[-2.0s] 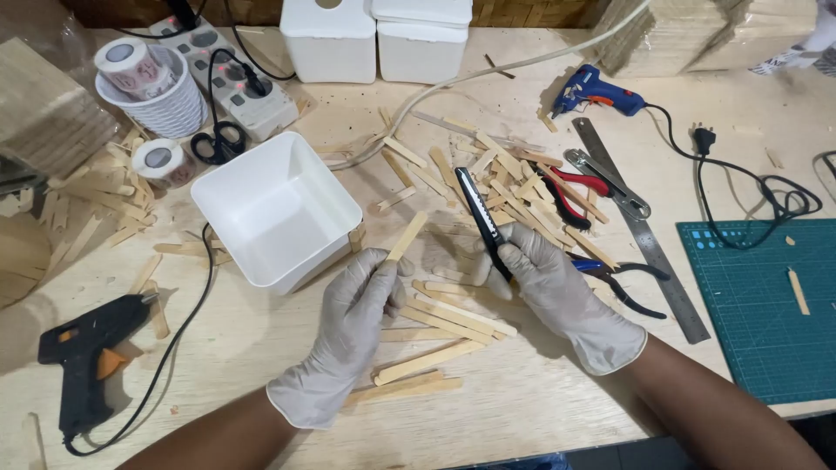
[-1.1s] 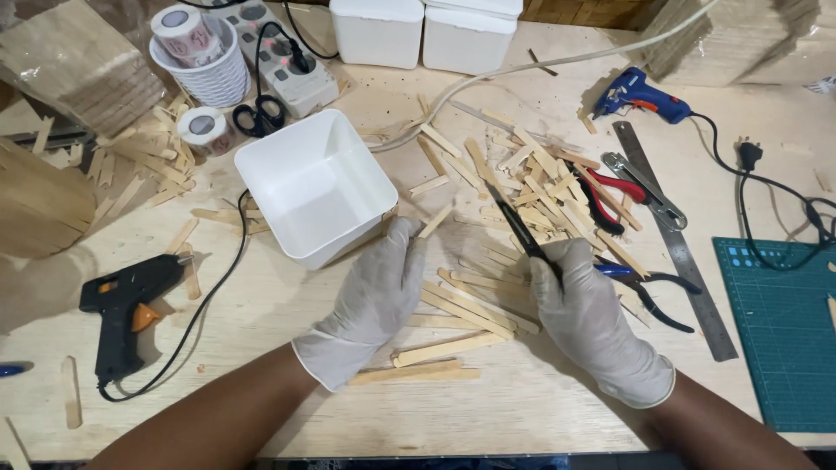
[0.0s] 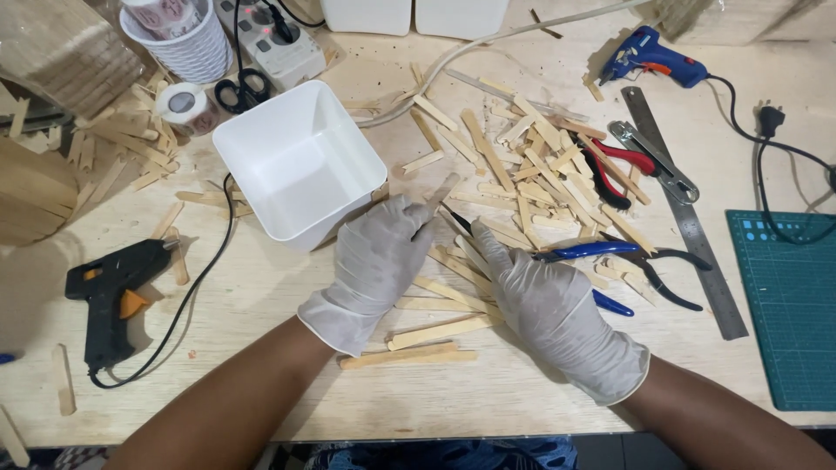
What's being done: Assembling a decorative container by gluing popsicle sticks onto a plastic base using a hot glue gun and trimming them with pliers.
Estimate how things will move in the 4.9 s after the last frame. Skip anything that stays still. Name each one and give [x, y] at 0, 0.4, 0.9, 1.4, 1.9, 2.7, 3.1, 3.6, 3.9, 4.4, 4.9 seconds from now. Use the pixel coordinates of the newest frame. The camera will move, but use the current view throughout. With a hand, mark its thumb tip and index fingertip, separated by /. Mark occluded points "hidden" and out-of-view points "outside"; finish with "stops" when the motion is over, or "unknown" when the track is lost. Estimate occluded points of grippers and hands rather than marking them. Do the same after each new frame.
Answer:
black and yellow utility knife: [462, 223] [463, 223] [464, 223] [456, 220] [458, 223] [455, 222] [449, 217] [452, 219] [446, 212] [453, 219] [463, 212]
left hand: [441, 224]/[422, 231] [436, 224]/[419, 236] [434, 224]/[418, 237] [429, 224]/[411, 245] [429, 222]/[412, 239] [433, 211]/[419, 217] [430, 212]/[423, 220] [432, 215]/[421, 219] [432, 216]/[421, 222] [432, 218]/[418, 220] [429, 212]/[421, 211]
right hand: [509, 277]/[485, 231] [515, 280]/[488, 231] [515, 283]/[489, 234] [512, 275]/[482, 225] [515, 285]/[485, 228] [506, 281]/[478, 230] [500, 270]/[469, 222] [512, 279]/[479, 225] [497, 264]/[466, 220] [510, 274]/[474, 226] [491, 273]/[489, 245]

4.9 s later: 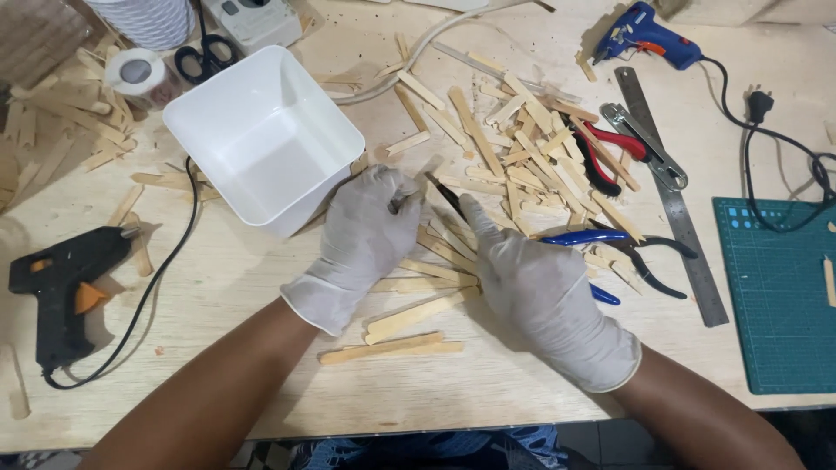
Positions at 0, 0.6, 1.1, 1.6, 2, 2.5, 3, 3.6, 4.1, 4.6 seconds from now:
wooden popsicle stick: [423, 175] [476, 206] [494, 245] [491, 245] [445, 191] [424, 177] [420, 178] [420, 176] stops
black and yellow utility knife: [451, 198] [528, 175] [543, 205] [539, 203] [524, 193] [471, 217] [446, 205] [438, 204] [432, 199] [431, 197]
left hand: [415, 197]/[407, 196] [454, 224]/[453, 214] [476, 265]/[477, 245] [477, 262]/[474, 239] [435, 205]/[434, 200] [418, 202]/[403, 204] [409, 204]/[401, 202] [412, 206]/[401, 207] stops
right hand: [479, 263]/[478, 233] [517, 211]/[513, 193] [503, 218]/[525, 244] [497, 215]/[526, 251] [505, 213]/[504, 227] [492, 251]/[487, 213] [484, 260]/[467, 220] [481, 256]/[458, 212] [482, 253]/[474, 224] [477, 251]/[463, 213]

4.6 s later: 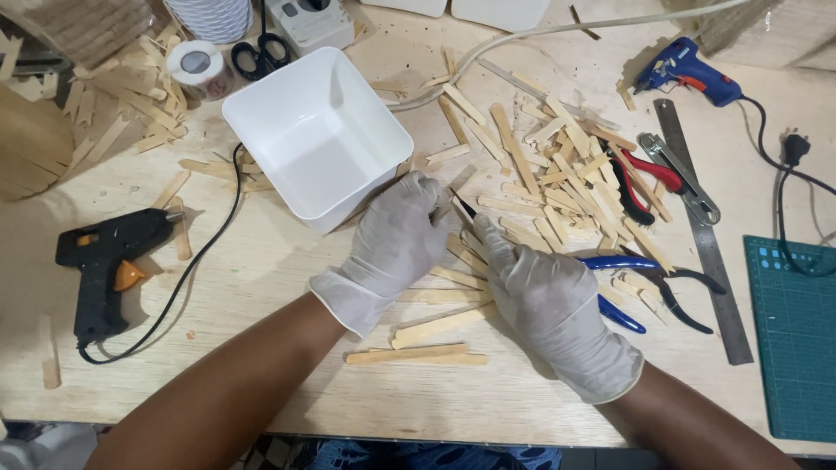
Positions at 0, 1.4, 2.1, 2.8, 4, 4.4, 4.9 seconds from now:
wooden popsicle stick: [457, 181] [457, 195] [475, 176] [494, 240] [486, 254] [478, 239] [464, 237]
black and yellow utility knife: [468, 209] [510, 223] [531, 191] [526, 184] [534, 188] [531, 188] [530, 196]
left hand: [446, 210]/[431, 217] [466, 202]/[460, 198] [456, 208]/[460, 208] [492, 242]/[490, 233] [497, 258]/[490, 252] [486, 241]/[486, 244] [433, 202]/[443, 197]
right hand: [508, 266]/[499, 228] [538, 262]/[536, 228] [539, 215]/[546, 201] [495, 231]/[494, 229] [494, 242]/[499, 241] [558, 205]/[563, 212] [548, 200]/[550, 190]

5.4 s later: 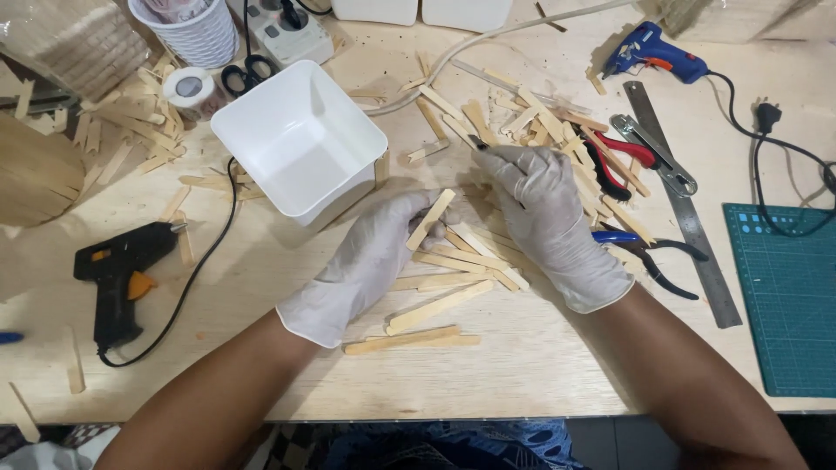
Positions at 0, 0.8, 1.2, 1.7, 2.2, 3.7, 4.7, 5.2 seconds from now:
wooden popsicle stick: [430, 219] [411, 179] [426, 190] [418, 208] [414, 209] [416, 202] [414, 199] [421, 206]
black and yellow utility knife: [486, 151] [515, 194] [515, 194] [515, 194] [507, 179] [580, 172] [598, 207] [598, 207]
blue-handled cutting pliers: [611, 238] [611, 238] [566, 259] [567, 265] [555, 279] [555, 279] [551, 276] [577, 238]
left hand: [439, 197]/[449, 197] [405, 189]/[421, 192] [418, 195]/[433, 208] [409, 217]/[425, 216] [409, 214]/[425, 215] [409, 209]/[426, 213] [400, 207]/[417, 206] [413, 215]/[426, 217]
right hand: [494, 180]/[475, 157] [584, 207]/[585, 205] [568, 294]/[602, 227] [573, 299]/[595, 245] [523, 216]/[550, 193] [592, 203]/[578, 204] [564, 333]/[588, 250] [571, 285]/[588, 219]

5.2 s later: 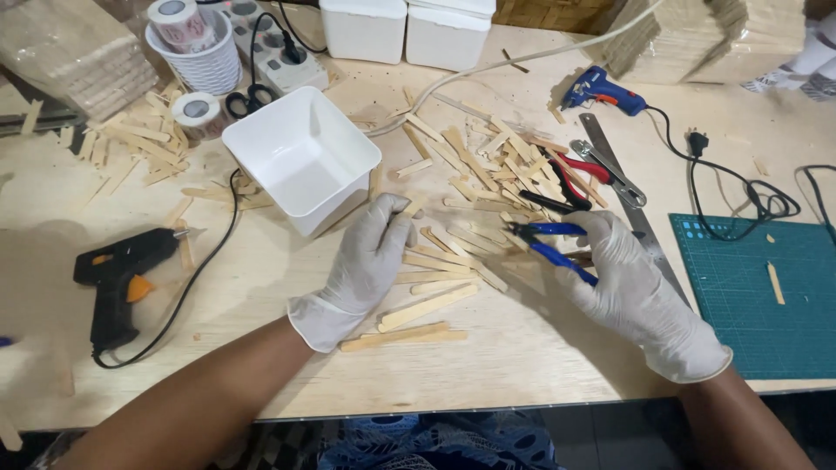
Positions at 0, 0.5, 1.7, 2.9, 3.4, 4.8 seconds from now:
wooden popsicle stick: [411, 208] [412, 242] [422, 224] [438, 249] [438, 252] [427, 245]
blue-handled cutting pliers: [549, 242] [465, 260] [485, 245] [484, 269] [484, 272] [486, 289]
left hand: [404, 216]/[416, 218] [445, 246]/[441, 237] [415, 237]/[423, 244] [433, 262]/[446, 261] [434, 263]/[449, 266] [420, 256]/[438, 271]
right hand: [545, 275]/[556, 218] [482, 250]/[451, 283] [485, 256]/[475, 224] [491, 263]/[466, 246] [490, 267]/[468, 250] [481, 288]/[482, 266]

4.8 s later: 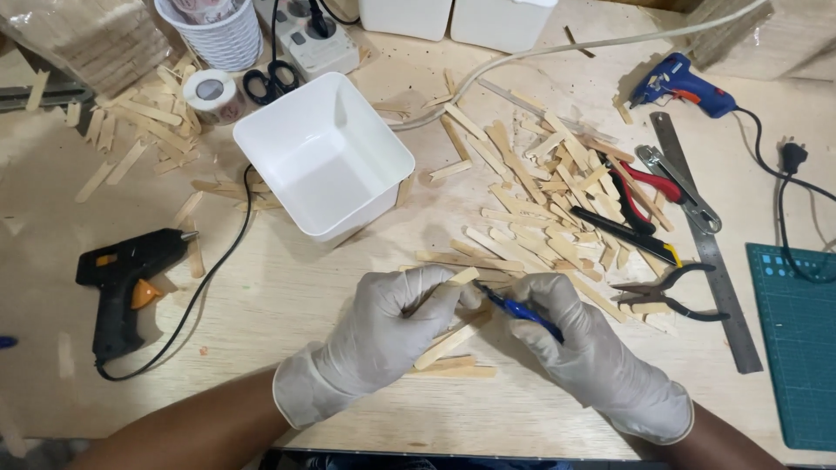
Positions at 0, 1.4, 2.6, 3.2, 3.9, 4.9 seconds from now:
wooden popsicle stick: [461, 278] [471, 294] [475, 293] [453, 254] [476, 214] [428, 213]
blue-handled cutting pliers: [519, 311] [519, 307] [552, 272] [590, 246] [554, 261] [553, 351]
left hand: [451, 291]/[471, 309] [471, 301]/[432, 331] [474, 300]/[474, 333] [458, 255]/[474, 257] [477, 226]/[473, 252] [425, 228]/[445, 241]
right hand: [518, 326]/[519, 295] [527, 324]/[523, 310] [556, 280]/[529, 296] [585, 252]/[588, 238] [553, 284]/[537, 257] [535, 378]/[576, 361]

